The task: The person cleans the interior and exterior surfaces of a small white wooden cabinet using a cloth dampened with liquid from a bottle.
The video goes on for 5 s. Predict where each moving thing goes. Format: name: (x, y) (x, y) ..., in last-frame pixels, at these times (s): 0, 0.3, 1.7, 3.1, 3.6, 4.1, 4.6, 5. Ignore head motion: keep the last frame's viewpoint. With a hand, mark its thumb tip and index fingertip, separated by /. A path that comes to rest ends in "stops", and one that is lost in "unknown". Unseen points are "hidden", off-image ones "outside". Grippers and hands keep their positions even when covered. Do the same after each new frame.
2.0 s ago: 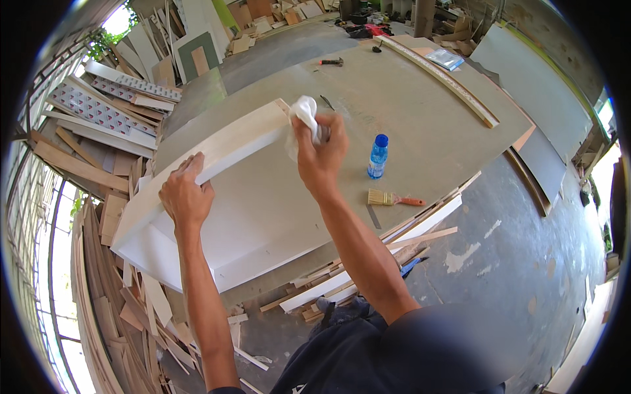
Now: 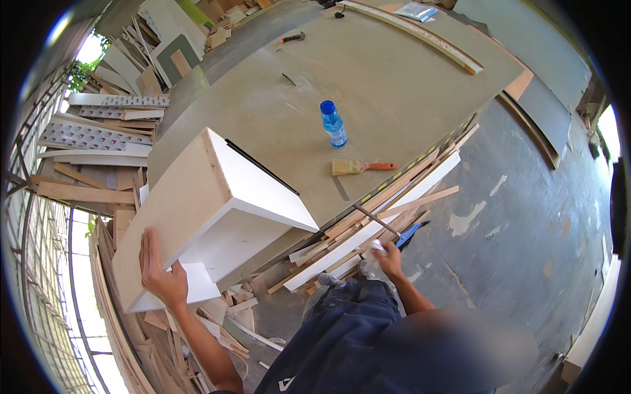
white cloth: (375, 251) (410, 279) (415, 210) (390, 218) (386, 216) (381, 209) (380, 179) (402, 222)
blue plastic bottle: (333, 125) (333, 125) (353, 164) hidden (345, 228) (339, 231) (342, 191) (312, 166)
left hand: (165, 258)/(149, 228) (250, 286)/(230, 257) (356, 170)/(351, 157) unknown
right hand: (373, 250)/(377, 246) (411, 273)/(407, 275) (420, 215)/(418, 201) (388, 235)/(391, 207) (387, 232)/(387, 203) (384, 224)/(382, 197) (385, 200)/(383, 169) (408, 238)/(402, 213)

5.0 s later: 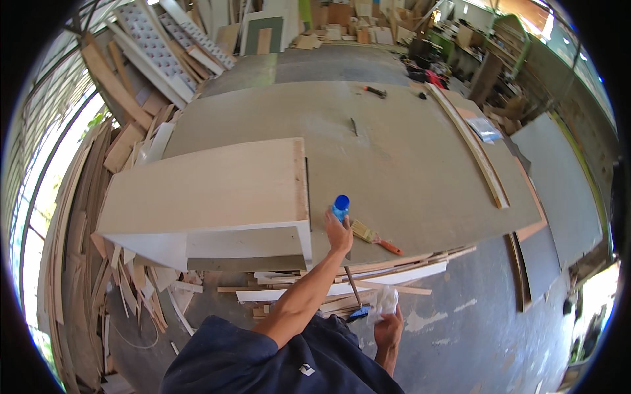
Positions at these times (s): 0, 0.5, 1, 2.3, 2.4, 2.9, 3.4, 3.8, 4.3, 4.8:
small white wooden cabinet: (212, 205) (212, 205) (212, 205) (232, 190) (235, 190) (234, 188) (234, 184) (221, 185) stops
white cloth: (385, 300) (387, 289) (350, 280) (213, 149) (152, 161) (127, 162) (131, 163) (232, 160) (234, 202) (201, 194)
left hand: (347, 214)/(331, 204) (357, 242)/(339, 225) (115, 219)/(119, 205) (168, 142)/(187, 132) (168, 140)/(187, 131) (167, 141)/(187, 132) (165, 139)/(184, 134) (149, 149)/(170, 135) (156, 161)/(158, 147) (146, 168)/(160, 145)
right hand: (384, 315)/(388, 293) (405, 295)/(395, 281) (360, 294)/(372, 267) (207, 163)/(203, 158) (160, 174)/(154, 170) (141, 176)/(133, 171) (140, 175)/(131, 170) (223, 168)/(231, 166) (228, 203)/(238, 202) (195, 197)/(203, 195)

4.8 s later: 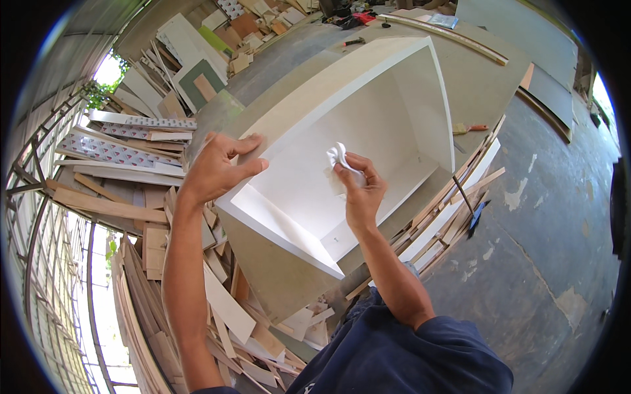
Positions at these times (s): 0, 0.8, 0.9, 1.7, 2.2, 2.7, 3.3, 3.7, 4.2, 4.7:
small white wooden cabinet: (337, 153) (348, 149) (345, 150) (345, 148) (343, 155) (343, 152) (344, 157) (349, 153) (352, 150) (353, 149)
white cloth: (340, 161) (264, 169) (259, 171) (268, 173) (330, 132) (284, 148) (330, 116) (259, 164) (277, 138) (322, 112)
left hand: (264, 164)/(256, 140) (270, 133)/(277, 116) (268, 134)/(276, 116) (269, 132)/(277, 116) (270, 135)/(278, 117) (271, 132)/(278, 115) (272, 137)/(279, 120) (269, 137)/(275, 120) (265, 144)/(273, 126) (258, 156)/(265, 133)
right hand: (336, 168)/(342, 160) (271, 181)/(282, 169) (267, 181)/(276, 170) (271, 161)/(284, 160) (314, 134)/(321, 138) (303, 172)/(293, 162) (328, 143)/(322, 133) (289, 177)/(280, 169) (322, 146)/(304, 137) (338, 127)/(338, 107)

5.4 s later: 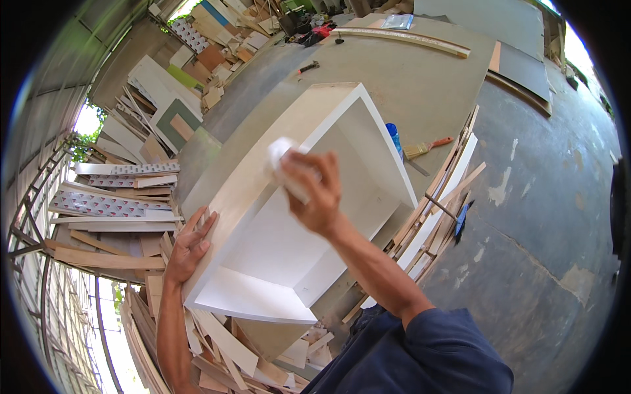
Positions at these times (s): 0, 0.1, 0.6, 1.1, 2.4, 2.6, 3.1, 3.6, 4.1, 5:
white cloth: (283, 158) (302, 140) (300, 142) (295, 142) (302, 146) (341, 109) (320, 120) (326, 120) (304, 138) (345, 124)
right hand: (288, 179)/(284, 162) (297, 165)/(299, 147) (295, 167)/(294, 152) (295, 171)/(292, 154) (302, 146)/(315, 138) (318, 121)/(331, 115) (316, 126)/(326, 116) (321, 128)/(326, 119) (312, 134)/(319, 128) (349, 113)/(337, 113)

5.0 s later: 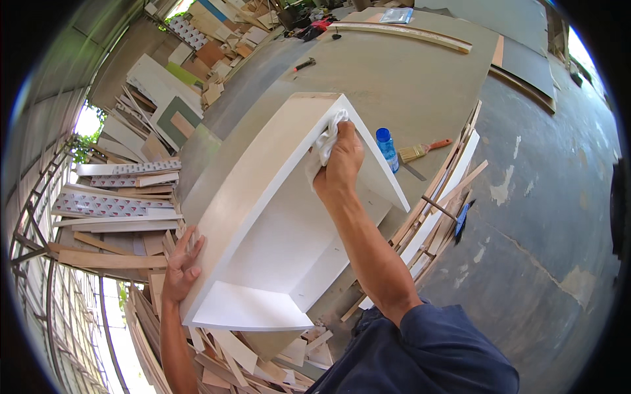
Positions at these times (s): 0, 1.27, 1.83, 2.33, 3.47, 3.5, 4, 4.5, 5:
small white wooden cabinet: (291, 215) (275, 217) (268, 227) (264, 233) (265, 228) (264, 228) (262, 229) (262, 230) (260, 236)
white cloth: (328, 136) (324, 133) (215, 284) (269, 287) (196, 257) (187, 275) (193, 267) (183, 282) (247, 313)
left hand: (198, 271)/(202, 242) (199, 260)/(203, 228) (199, 249)/(201, 221) (197, 244)/(200, 218) (197, 230)/(203, 210) (197, 230)/(203, 211) (199, 227)/(205, 211) (199, 226)/(206, 212) (199, 225)/(209, 217)
right hand: (332, 124)/(320, 125) (317, 134)/(325, 125) (207, 279)/(209, 270) (275, 292)/(271, 287) (204, 270)/(194, 265) (201, 280)/(189, 274) (196, 282)/(191, 277) (191, 290)/(185, 287) (258, 320)/(236, 313)

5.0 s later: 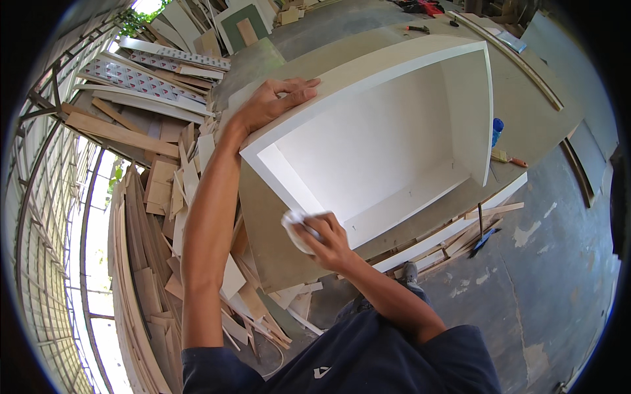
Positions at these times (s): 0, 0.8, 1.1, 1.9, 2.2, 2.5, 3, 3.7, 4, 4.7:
small white wooden cabinet: (375, 143) (376, 147) (371, 145) (374, 152) (374, 156) (368, 149) (368, 151) (368, 157) (369, 163) (367, 157)
white cloth: (298, 227) (255, 156) (251, 155) (351, 267) (286, 185) (344, 258) (349, 257) (352, 264) (374, 257) (346, 264)
left hand: (313, 93)/(315, 96) (317, 88)/(318, 95) (314, 89)/(314, 96) (327, 87)/(316, 99) (320, 86)/(315, 97) (317, 85)/(310, 93) stops
right hand: (301, 240)/(290, 221) (271, 182)/(253, 158) (271, 191)/(257, 169) (355, 271)/(346, 262) (308, 213)/(288, 194) (347, 261)/(340, 247) (346, 258)/(346, 247) (355, 269)/(357, 259) (368, 264)/(371, 253) (348, 271)/(351, 259)

